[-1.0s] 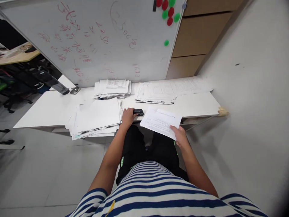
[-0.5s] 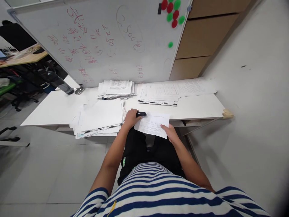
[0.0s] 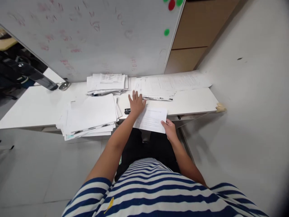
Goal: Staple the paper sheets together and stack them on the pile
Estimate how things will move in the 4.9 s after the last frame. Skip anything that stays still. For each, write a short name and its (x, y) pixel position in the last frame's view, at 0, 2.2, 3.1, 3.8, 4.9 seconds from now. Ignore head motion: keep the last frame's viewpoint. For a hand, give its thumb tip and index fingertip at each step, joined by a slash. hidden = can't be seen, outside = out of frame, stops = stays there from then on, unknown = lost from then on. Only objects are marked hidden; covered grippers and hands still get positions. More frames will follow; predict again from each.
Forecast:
black stapler: (129, 111) (137, 113) (135, 110) (135, 110) (137, 110)
set of printed white sheets: (151, 117) (109, 84) (118, 79) stops
left hand: (146, 100)/(143, 97) (132, 106)/(134, 110) (133, 97)/(132, 97) (123, 90)/(119, 85) (137, 105)/(136, 105)
right hand: (162, 121)/(162, 120) (132, 83)/(135, 79) (156, 92)/(163, 88) (156, 91)/(162, 87) (157, 91)/(161, 89)

